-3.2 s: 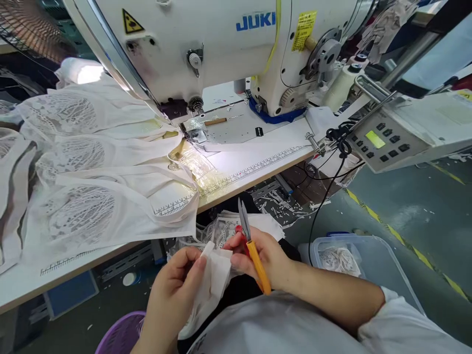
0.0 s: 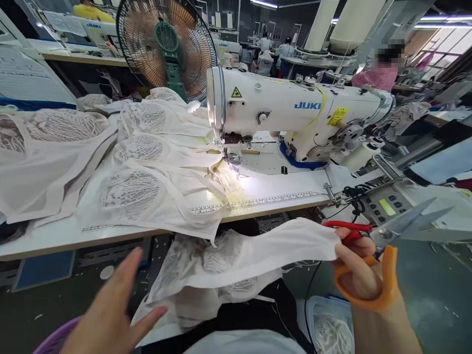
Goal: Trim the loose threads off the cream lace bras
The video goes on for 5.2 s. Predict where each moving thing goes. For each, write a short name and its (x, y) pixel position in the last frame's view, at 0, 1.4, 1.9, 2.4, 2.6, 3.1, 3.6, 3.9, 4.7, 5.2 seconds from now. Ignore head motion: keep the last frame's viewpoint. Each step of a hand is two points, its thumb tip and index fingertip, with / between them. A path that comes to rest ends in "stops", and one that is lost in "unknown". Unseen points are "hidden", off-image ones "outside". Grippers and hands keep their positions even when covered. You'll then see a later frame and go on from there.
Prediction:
orange and red scissors: (380, 246) (245, 201) (268, 249) (261, 279) (258, 307) (247, 267) (238, 265) (237, 249) (259, 277) (263, 267)
cream lace bra: (229, 258) hidden (229, 268) (229, 268) (229, 268) (229, 268) (229, 268) (229, 268) hidden hidden
cream lace bra: (147, 199) (153, 203) (163, 222) (183, 294) (185, 301) (184, 297) (181, 303) (192, 292) (221, 286) (223, 286)
right hand: (336, 244)/(333, 239) (228, 211)/(236, 208) (247, 254)/(256, 253) (241, 295)/(248, 289) (235, 321)/(242, 312) (237, 293)/(253, 270) (230, 286)/(247, 264) (223, 267)/(235, 268) (248, 287)/(260, 280) (246, 284)/(256, 275)

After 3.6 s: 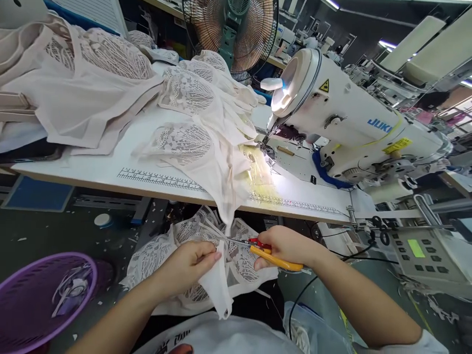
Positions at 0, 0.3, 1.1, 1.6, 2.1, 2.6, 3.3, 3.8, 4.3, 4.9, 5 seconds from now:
orange and red scissors: (264, 254) (273, 239) (280, 271) (288, 263) (297, 271) (298, 263) (297, 262) (288, 258) (300, 261) (306, 284) (305, 286)
cream lace bra: (203, 272) (221, 264) (254, 264) (263, 265) (267, 265) (274, 264) (280, 266) (288, 269) (306, 259) (303, 257) (303, 257)
left hand: (221, 254)/(205, 270) (232, 253)/(220, 271) (256, 257)/(255, 260) (255, 252)/(250, 247) (255, 251)/(255, 252) (254, 252)/(253, 257) (254, 247)/(255, 249) (276, 258)/(268, 265) (284, 241)/(274, 249) (277, 249)/(269, 258) (277, 249)/(269, 258)
right hand: (254, 271)/(272, 256) (264, 253)/(264, 256) (268, 277)/(281, 274) (274, 275)/(279, 269) (277, 264)/(283, 263) (277, 262)/(282, 258) (283, 268)/(286, 268) (276, 265)/(282, 263) (287, 259)/(292, 264) (296, 301)/(308, 293) (295, 304)/(307, 295)

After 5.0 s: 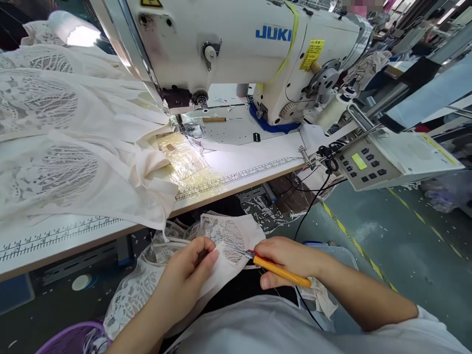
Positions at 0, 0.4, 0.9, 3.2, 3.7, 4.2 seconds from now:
orange and red scissors: (265, 263) (262, 267) (261, 268) (222, 208) (180, 215) (252, 292)
cream lace bra: (214, 267) (208, 270) (207, 272) outside stops
cream lace bra: (81, 177) (81, 177) (81, 177) (80, 194) (39, 230) (163, 312)
left hand: (217, 250)/(215, 262) (216, 251)/(210, 264) (216, 250)/(210, 263) (14, 220)/(43, 208) unknown
right hand: (255, 292)/(271, 269) (251, 296)/(272, 272) (246, 289)/(270, 274) (200, 213)/(206, 199) (146, 236)/(166, 225) (226, 318)/(235, 300)

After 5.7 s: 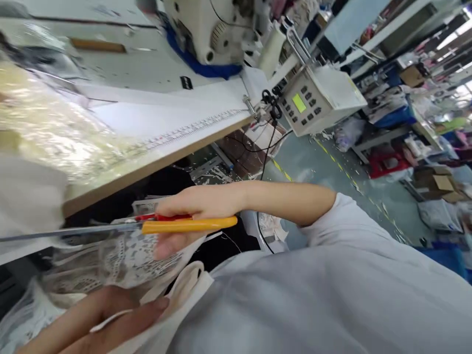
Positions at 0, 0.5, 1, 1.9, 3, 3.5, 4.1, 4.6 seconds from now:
orange and red scissors: (151, 225) (216, 224) (195, 224) (198, 232) (216, 238) (213, 242) (213, 241) (184, 247)
cream lace bra: hidden (180, 258) (142, 255) (140, 269) (153, 268) (148, 272) (151, 271) (134, 287)
right hand: (163, 259)/(175, 243) (206, 246)/(213, 232) (197, 236)/(197, 226) (181, 240)/(187, 232) (210, 267)/(221, 240) (205, 273)/(220, 246) (200, 267)/(221, 243) (160, 270)/(179, 248)

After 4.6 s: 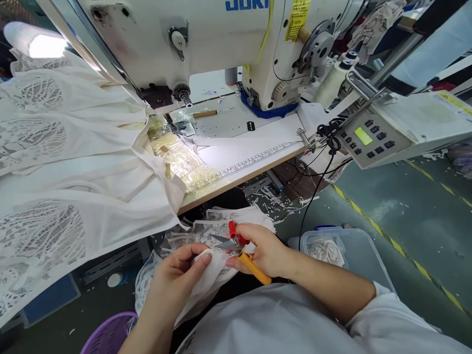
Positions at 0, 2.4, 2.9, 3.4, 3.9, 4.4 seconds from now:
orange and red scissors: (242, 253) (149, 176) (197, 186) (241, 258) (246, 275) (225, 244)
cream lace bra: (209, 270) (162, 309) (162, 309) (162, 309) hidden hidden
cream lace bra: (70, 231) (24, 260) outside (158, 310) (173, 317) (164, 318)
left hand: (216, 254)/(212, 254) outside outside (120, 305)/(142, 286) (181, 282)/(169, 301) (176, 285)/(173, 307)
right hand: (226, 264)/(238, 252) (161, 187)/(159, 184) (175, 214)/(187, 203) (228, 270)/(235, 265) (230, 293)/(232, 288) (222, 277)/(236, 247)

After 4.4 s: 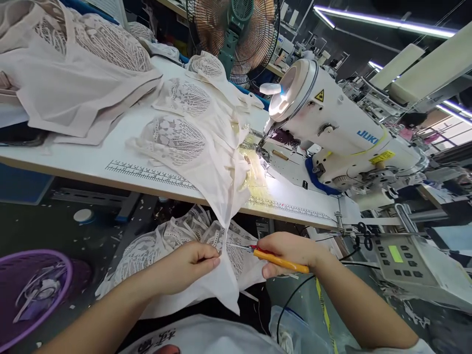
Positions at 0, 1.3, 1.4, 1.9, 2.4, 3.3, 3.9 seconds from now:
orange and red scissors: (267, 256) (287, 272) (288, 273) (287, 272) (297, 276) (315, 257) (297, 277)
cream lace bra: (203, 280) (259, 265) (260, 267) (263, 266) (289, 264) (331, 259) (302, 256)
left hand: (224, 260)/(208, 277) (241, 248)/(234, 244) (242, 245)/(231, 239) (247, 244)/(237, 222) (256, 250)/(262, 230) (302, 236)/(288, 235) (288, 243)/(278, 249)
right hand: (259, 281)/(270, 264) (269, 272)/(276, 270) (269, 267)/(275, 269) (271, 264)/(275, 266) (287, 269)/(300, 276) (301, 250)/(301, 251) (288, 293)/(297, 288)

